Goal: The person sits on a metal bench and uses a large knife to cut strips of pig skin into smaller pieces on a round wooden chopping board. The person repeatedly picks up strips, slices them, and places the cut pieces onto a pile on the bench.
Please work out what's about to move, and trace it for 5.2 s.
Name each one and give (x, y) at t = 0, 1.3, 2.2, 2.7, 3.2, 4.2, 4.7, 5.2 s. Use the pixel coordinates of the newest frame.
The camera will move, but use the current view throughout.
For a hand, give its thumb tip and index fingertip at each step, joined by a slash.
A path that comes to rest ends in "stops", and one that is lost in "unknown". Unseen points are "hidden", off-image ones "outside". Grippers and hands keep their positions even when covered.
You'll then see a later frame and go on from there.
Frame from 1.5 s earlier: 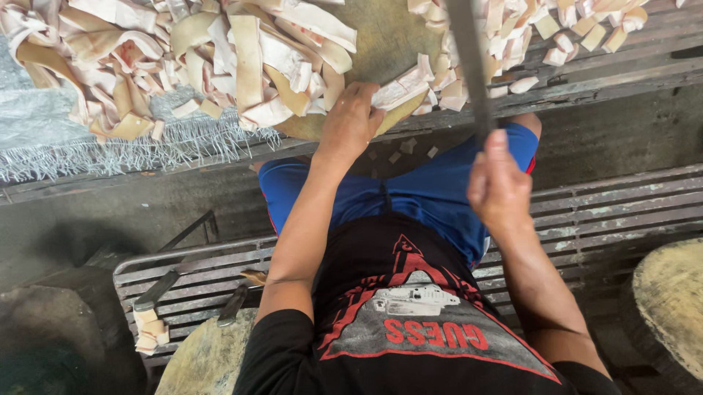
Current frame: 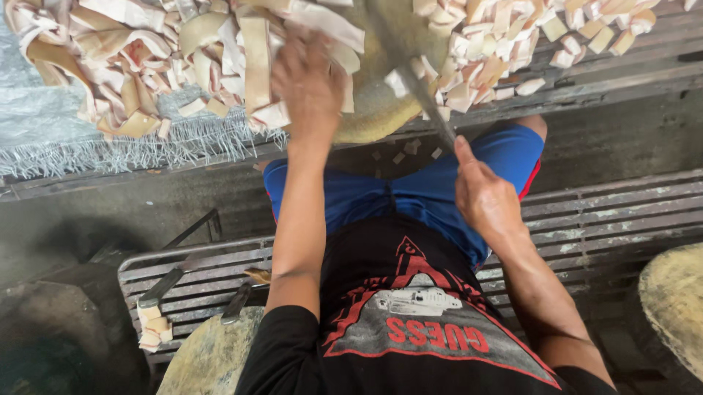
large long-bladed knife: (420, 88) (474, 80) (437, 80) (420, 84) (413, 87) (453, 72) (421, 85) (417, 83)
long pig skin strip with white fat: (256, 60) (393, 95) (394, 104) (391, 103) (395, 100) (389, 106) (397, 103) (402, 95)
left hand: (335, 73)/(320, 37) (388, 117)/(392, 91) (372, 137)/(373, 111) (382, 128)/(380, 110) (390, 124)/(384, 110) (385, 124)/(373, 106) (389, 126)/(387, 103) (398, 116)/(393, 97)
right hand: (460, 175)/(460, 141) (486, 148)/(500, 111) (471, 166)/(478, 131) (462, 173)/(458, 135) (461, 174)/(459, 135) (475, 140)/(481, 101) (461, 172)/(462, 135) (461, 172)/(457, 135)

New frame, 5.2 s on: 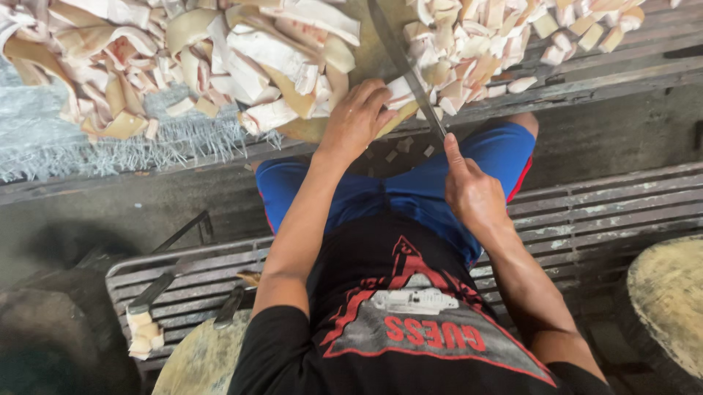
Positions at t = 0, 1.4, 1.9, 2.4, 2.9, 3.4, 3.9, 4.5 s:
large long-bladed knife: (413, 81) (456, 43) (471, 56) (460, 74) (469, 85) (422, 80) (420, 82) (452, 81)
white pig skin strip: (321, 18) hidden (331, 14) (344, 25) (393, 88) (383, 93) stops
right hand: (457, 170)/(453, 133) (479, 108)/(482, 72) (484, 119)/(491, 81) (468, 134)/(477, 95) (482, 148)/(496, 113) (471, 170)/(472, 130) (465, 168)/(463, 132) (480, 170)/(489, 134)

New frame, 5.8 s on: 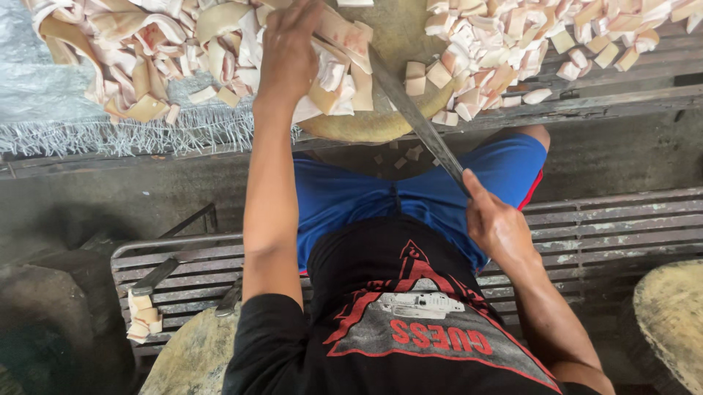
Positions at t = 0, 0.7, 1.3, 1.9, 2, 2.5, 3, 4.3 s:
large long-bladed knife: (417, 118) (428, 81) (469, 56) (460, 75) (498, 74) (509, 75) (497, 79) (448, 55)
pink-marked pig skin strip: (338, 30) (323, 3) (407, 85) (403, 91) (407, 89) (411, 87) (416, 84) hidden
left hand: (313, 47)/(325, 6) outside (399, 99)/(390, 74) (377, 121)/(379, 100) (382, 116)/(382, 95) (395, 108)/(396, 88) (404, 101)/(401, 84) (334, 29)/(322, 4)
right hand: (474, 201)/(473, 166) (478, 162)/(479, 127) (491, 121)/(496, 80) (489, 160)/(494, 124) (505, 155)/(519, 121) (503, 155)/(527, 123) (491, 162)/(511, 130) (481, 139)/(486, 101)

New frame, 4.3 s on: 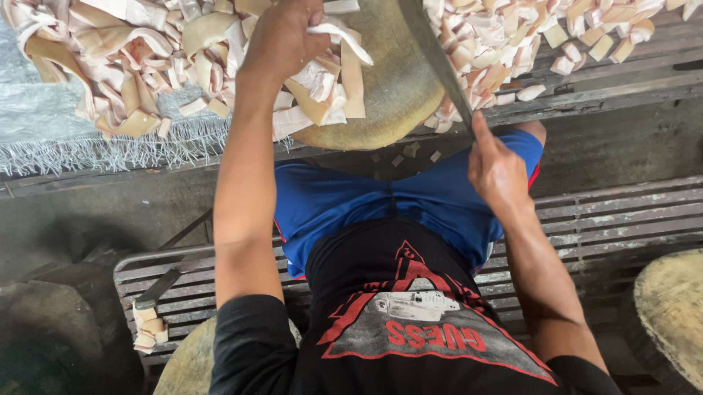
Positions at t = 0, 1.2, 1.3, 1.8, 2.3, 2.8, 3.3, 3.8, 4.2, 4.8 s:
large long-bladed knife: (442, 66) (472, 74) (494, 79) (489, 86) (485, 86) (488, 85) (498, 87) (486, 100) (437, 93) (464, 44)
wide tan pig skin strip: (335, 33) (417, 87) (412, 91) (417, 96) (405, 103) (405, 101) (406, 96) (400, 101) (403, 93) hidden
thick white fatty pig skin strip: (314, 77) (314, 77) (314, 77) (314, 77) (314, 77) (314, 77) (314, 77) (314, 77) (314, 77) (296, 67)
left hand: (327, 42)/(314, 17) (379, 123)/(379, 109) (390, 130)/(386, 90) (384, 129)/(389, 110) (380, 139)/(383, 116) (388, 131)/(389, 112) (390, 125)/(392, 107) (396, 126)/(388, 108) (367, 123)/(370, 93) (291, 75)/(284, 47)
right hand: (476, 149)/(480, 111) (493, 159)/(503, 124) (506, 155)/(520, 121) (505, 161)/(518, 131) (501, 171)/(513, 137) (502, 170)/(516, 138) (506, 172)/(524, 143) (495, 180)/(512, 150) (476, 182)/(481, 150) (502, 112)/(498, 77)

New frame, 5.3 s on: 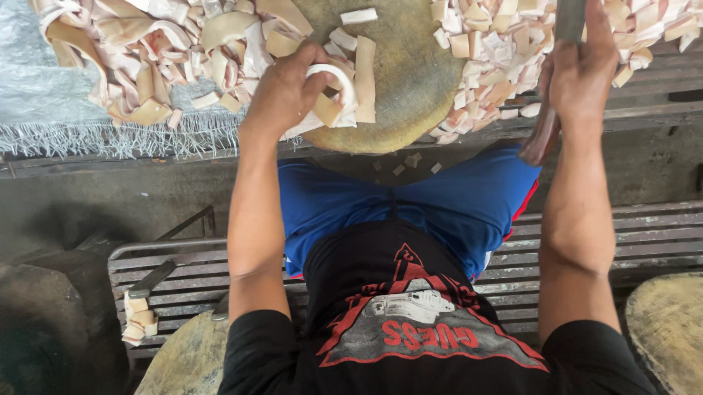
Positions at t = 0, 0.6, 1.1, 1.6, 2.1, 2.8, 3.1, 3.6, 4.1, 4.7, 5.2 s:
large long-bladed knife: (569, 27) (488, 92) (447, 89) (437, 89) (429, 92) (462, 97) (415, 108) (430, 139) (426, 132) (470, 65) (486, 90)
thick white fatty pig skin strip: (333, 76) (414, 99) (409, 102) (409, 103) (403, 104) (404, 105) (399, 111) hidden hidden hidden hidden
narrow tan pig skin strip: (366, 79) (366, 79) (366, 79) (366, 79) (366, 79) (366, 79) (366, 79) (373, 67) (321, 78) (323, 59) (415, 95)
left hand: (330, 76)/(320, 63) (401, 120)/(388, 89) (383, 116)/(381, 101) (389, 131)/(389, 100) (395, 127)/(388, 107) (403, 123)/(394, 102) (381, 108)/(369, 80) (368, 102)/(359, 86) (304, 74)/(313, 64) (316, 74)/(316, 53) (395, 130)/(399, 116)
right hand: (573, 47)/(581, 2) (496, 154)/(510, 119) (481, 180)/(485, 140) (478, 187)/(478, 146) (472, 186)/(474, 150) (486, 191)/(498, 161) (464, 199)/(464, 163) (478, 227)/(478, 196) (479, 209)/(477, 177) (495, 131)/(497, 96) (502, 165)/(515, 133)

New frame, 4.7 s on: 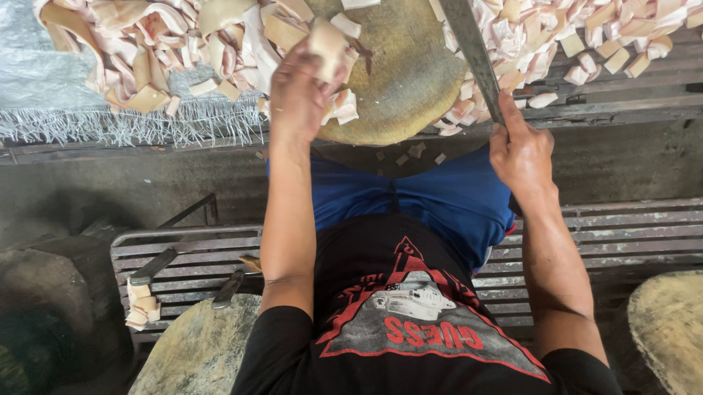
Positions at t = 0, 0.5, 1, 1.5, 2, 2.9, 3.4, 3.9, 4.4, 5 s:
large long-bladed knife: (478, 57) (493, 84) (483, 81) (469, 83) (445, 91) (433, 106) (468, 70) (472, 71) (529, 92) (507, 90)
narrow tan pig skin strip: (326, 46) (420, 87) (419, 98) (403, 106) (395, 108) (404, 98) hidden hidden hidden hidden
long tan pig skin strip: (286, 33) (286, 33) (286, 33) (286, 33) (286, 33) (286, 33) (328, 65) (407, 94) (423, 90) (428, 83)
left hand: (319, 63)/(320, 41) (398, 123)/(403, 109) (395, 119)/(407, 92) (367, 108)/(378, 97) (369, 120)/(381, 111) (358, 102)/(369, 77) (316, 57)/(316, 46) (404, 103)/(410, 85) (389, 112)/(398, 80) (407, 105)/(402, 93)
right hand: (502, 126)/(505, 90) (508, 162)/(522, 128) (503, 175)/(516, 139) (498, 184)/(506, 146) (477, 189)/(485, 154) (467, 197)/(471, 162) (492, 155)/(497, 117) (498, 149)/(503, 113) (508, 178)/(535, 151) (498, 173)/(516, 143)

